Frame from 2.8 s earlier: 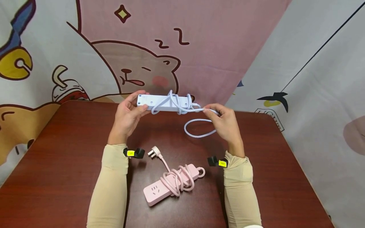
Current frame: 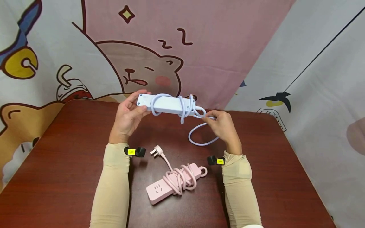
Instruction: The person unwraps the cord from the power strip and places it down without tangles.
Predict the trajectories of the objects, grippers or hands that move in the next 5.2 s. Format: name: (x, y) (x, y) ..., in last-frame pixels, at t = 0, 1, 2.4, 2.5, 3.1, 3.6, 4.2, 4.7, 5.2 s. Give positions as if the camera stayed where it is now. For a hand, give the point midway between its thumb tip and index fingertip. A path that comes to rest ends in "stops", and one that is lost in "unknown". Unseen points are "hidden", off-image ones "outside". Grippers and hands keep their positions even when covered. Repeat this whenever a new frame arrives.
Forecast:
light blue power strip with cord: (166, 104) (162, 98) (162, 97) (162, 97) (163, 99) (165, 102) (167, 106) (165, 104) (161, 99)
left hand: (151, 99) (147, 94) (146, 94) (146, 94) (147, 95) (150, 97) (152, 99) (149, 97) (144, 95)
right hand: (208, 117) (203, 129) (206, 126) (207, 123) (214, 111) (222, 103) (223, 102) (221, 105) (219, 113)

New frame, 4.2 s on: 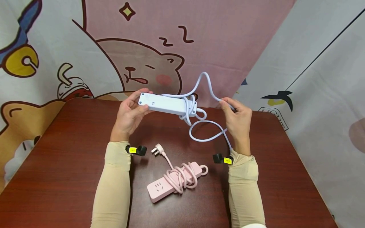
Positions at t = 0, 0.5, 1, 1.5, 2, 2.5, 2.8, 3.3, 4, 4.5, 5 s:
light blue power strip with cord: (168, 104) (165, 102) (161, 98) (159, 95) (160, 96) (162, 97) (162, 97) (161, 96) (158, 94) (159, 93) (161, 96)
left hand: (153, 98) (149, 96) (145, 93) (144, 92) (145, 92) (146, 93) (146, 92) (145, 92) (143, 91) (143, 91) (147, 93)
right hand: (225, 100) (222, 104) (220, 112) (221, 123) (225, 131) (213, 117) (198, 112) (195, 113) (194, 117) (196, 115) (207, 107)

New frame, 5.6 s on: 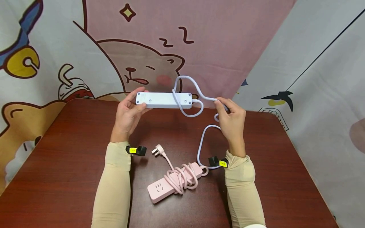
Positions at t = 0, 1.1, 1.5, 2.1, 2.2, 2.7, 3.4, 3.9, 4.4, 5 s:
light blue power strip with cord: (164, 100) (158, 99) (155, 95) (155, 94) (155, 94) (156, 95) (155, 93) (154, 92) (155, 93) (158, 96)
left hand: (150, 96) (142, 92) (138, 89) (138, 89) (138, 89) (139, 90) (138, 89) (138, 89) (139, 90) (144, 92)
right hand: (219, 100) (215, 108) (208, 120) (205, 123) (203, 118) (192, 109) (189, 119) (188, 121) (190, 120) (202, 110)

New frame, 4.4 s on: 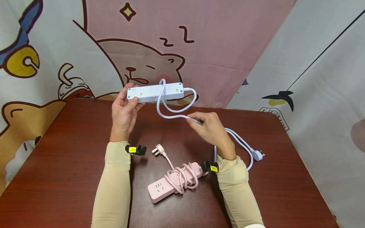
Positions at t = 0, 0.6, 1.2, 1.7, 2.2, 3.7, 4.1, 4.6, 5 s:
light blue power strip with cord: (155, 92) (158, 96) (162, 102) (156, 104) (146, 102) (146, 110) (149, 112) (150, 115) (151, 116)
left hand: (139, 90) (144, 92) (147, 93) (140, 89) (129, 88) (134, 109) (139, 114) stops
right hand: (191, 119) (202, 110) (216, 101) (229, 99) (242, 102) (255, 131) (255, 133) (256, 128) (256, 127)

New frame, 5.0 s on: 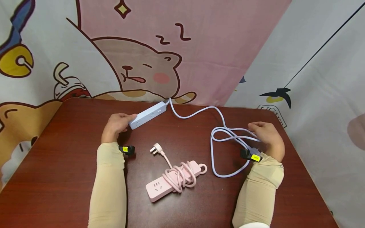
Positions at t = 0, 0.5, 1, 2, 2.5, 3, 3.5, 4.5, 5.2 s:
pink power strip with cord: (173, 181) (173, 181) (173, 181) (173, 181) (173, 181) (173, 181) (174, 179) (173, 156) (175, 119)
left hand: (137, 116) (133, 115) (135, 106) (158, 142) (166, 165) (164, 185) (164, 196) (159, 162) (161, 119)
right hand: (254, 125) (260, 117) (244, 111) (197, 137) (195, 151) (196, 163) (197, 169) (197, 156) (207, 118)

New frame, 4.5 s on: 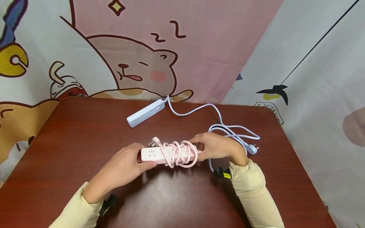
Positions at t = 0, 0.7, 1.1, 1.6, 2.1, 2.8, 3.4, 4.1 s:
pink power strip with cord: (170, 154) (171, 117) (178, 101) (178, 97) (174, 95) (172, 96) (170, 98) (171, 99)
left hand: (155, 160) (157, 117) (163, 95) (165, 88) (160, 88) (158, 89) stops
right hand: (193, 154) (203, 116) (211, 99) (211, 94) (212, 92) (209, 92) (212, 92) (218, 91)

